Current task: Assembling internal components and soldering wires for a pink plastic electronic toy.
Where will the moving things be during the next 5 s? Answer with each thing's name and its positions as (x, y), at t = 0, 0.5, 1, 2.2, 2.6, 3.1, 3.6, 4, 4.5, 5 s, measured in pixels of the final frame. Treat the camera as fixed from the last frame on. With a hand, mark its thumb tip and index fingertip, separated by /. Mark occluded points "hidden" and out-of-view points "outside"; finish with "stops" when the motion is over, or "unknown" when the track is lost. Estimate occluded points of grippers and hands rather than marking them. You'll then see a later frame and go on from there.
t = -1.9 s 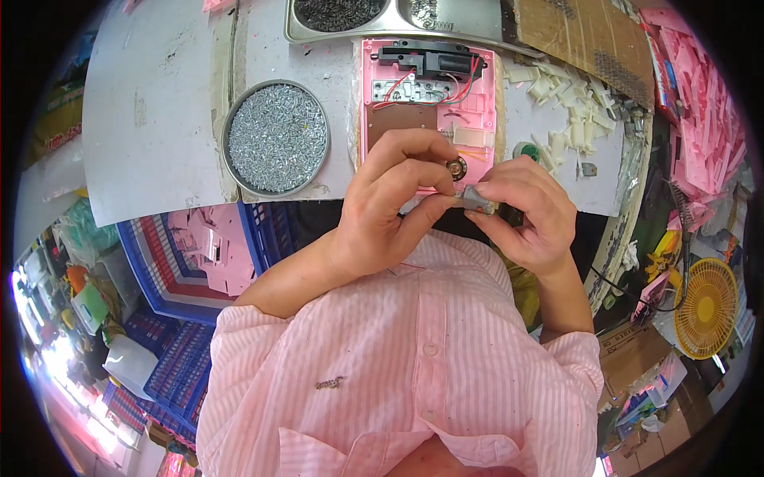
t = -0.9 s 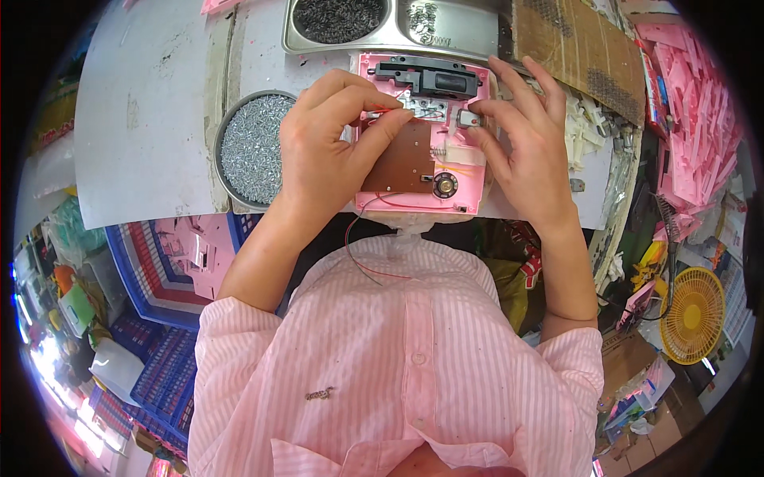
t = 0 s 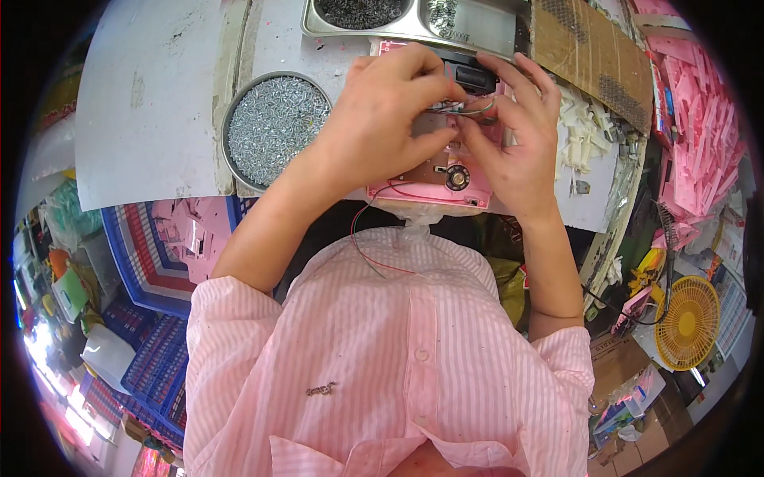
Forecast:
black-handled soldering iron: (665, 219) (665, 219) (665, 219) hidden (583, 205) (576, 204) (554, 194) (551, 189) (553, 192) (558, 185)
red and green motor wires: (460, 111) (447, 108) (473, 123) hidden hidden hidden (489, 121) stops
left hand: (439, 121)/(453, 97) (431, 115)/(441, 100) (393, 107)/(386, 89) (469, 124)/(466, 116) (477, 130)/(480, 123) (467, 134)/(472, 123) (471, 123)/(476, 112) (470, 122)/(476, 112) (472, 123)/(474, 112) (479, 121)/(479, 112)
right hand: (467, 122)/(474, 112) (459, 117)/(462, 103) (481, 145)/(482, 136) (658, 316)/(655, 305) (575, 208)/(597, 205) (566, 205)/(587, 196) (541, 194)/(557, 182) (539, 194)/(554, 179) (539, 197)/(558, 182) (544, 189)/(563, 175)

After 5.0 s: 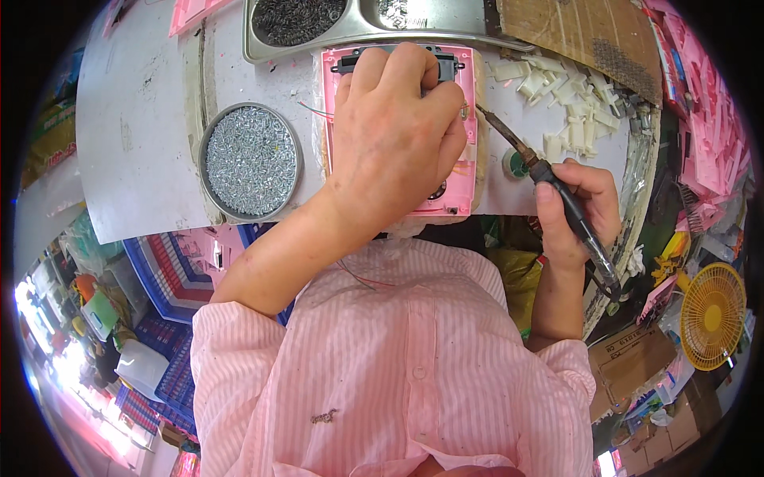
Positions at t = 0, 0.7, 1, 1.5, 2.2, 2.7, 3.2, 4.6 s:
black-handled soldering iron: (549, 182) (532, 180) (547, 194) (581, 177) (463, 95) (499, 164) (475, 160) (544, 170)
red and green motor wires: (463, 112) (464, 113) (448, 114) (417, 117) stops
short red wire: hidden hidden hidden (371, 86) (425, 104) (413, 83) (410, 84) (392, 94)
left hand: (449, 117)/(446, 107) (450, 116)/(450, 106) (451, 115)/(449, 107) (366, 120)/(366, 101) (406, 110)/(399, 106) (401, 97)/(387, 94) (399, 97)/(387, 93) (403, 90)/(389, 88)
right hand: (536, 186)/(559, 167) (518, 185)/(541, 166) (531, 191)/(560, 177) (570, 171)/(599, 152) (437, 111)/(460, 50) (495, 169)/(530, 141) (474, 165)/(500, 143) (535, 176)/(564, 151)

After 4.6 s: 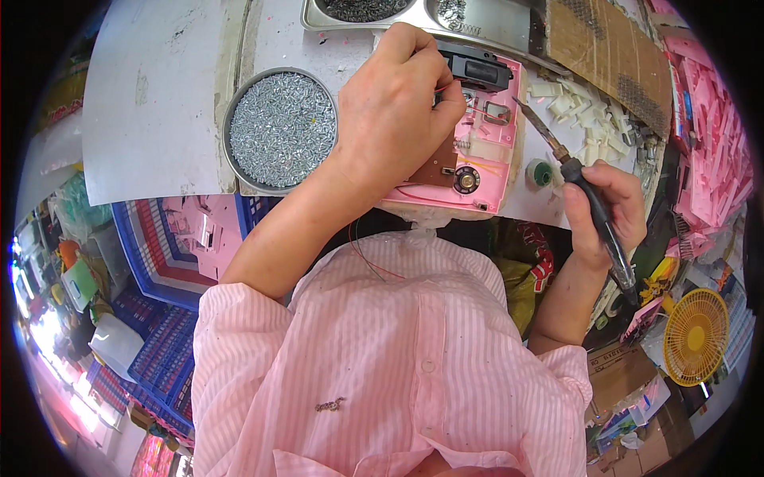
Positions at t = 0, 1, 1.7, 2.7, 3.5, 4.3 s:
black-handled soldering iron: (579, 179) (624, 220) (535, 151) (548, 235) (552, 241) (672, 287)
short red wire: (442, 89) (418, 83) (418, 83) (418, 83) (418, 83) hidden
left hand: (453, 87)/(441, 83) (474, 174)/(482, 161) (475, 152)/(476, 147) (468, 166)/(472, 158) (459, 179)/(478, 173) (453, 184)/(463, 173)
right hand: (561, 185)/(589, 167) (611, 225)/(638, 216) (501, 170)/(534, 136) (538, 237)/(548, 220) (543, 246)/(553, 225) (677, 293)/(680, 286)

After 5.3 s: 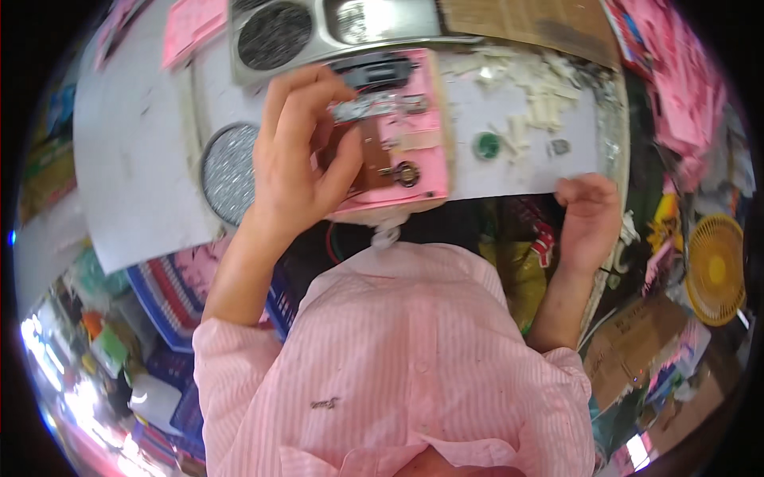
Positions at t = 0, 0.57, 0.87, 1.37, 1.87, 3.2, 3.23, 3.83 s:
black-handled soldering iron: (672, 182) (672, 165) stops
left hand: (351, 134)/(353, 97) (395, 121)/(420, 105) (402, 121)/(418, 102) (378, 130)/(396, 113) (371, 138)/(388, 118) (374, 186)/(413, 109) (378, 183)/(416, 102) (357, 179)/(309, 107)
right hand: (596, 210)/(577, 179) (430, 175)/(439, 152) (456, 107)/(458, 94) (421, 106)/(446, 100) (425, 110)/(443, 106) unknown

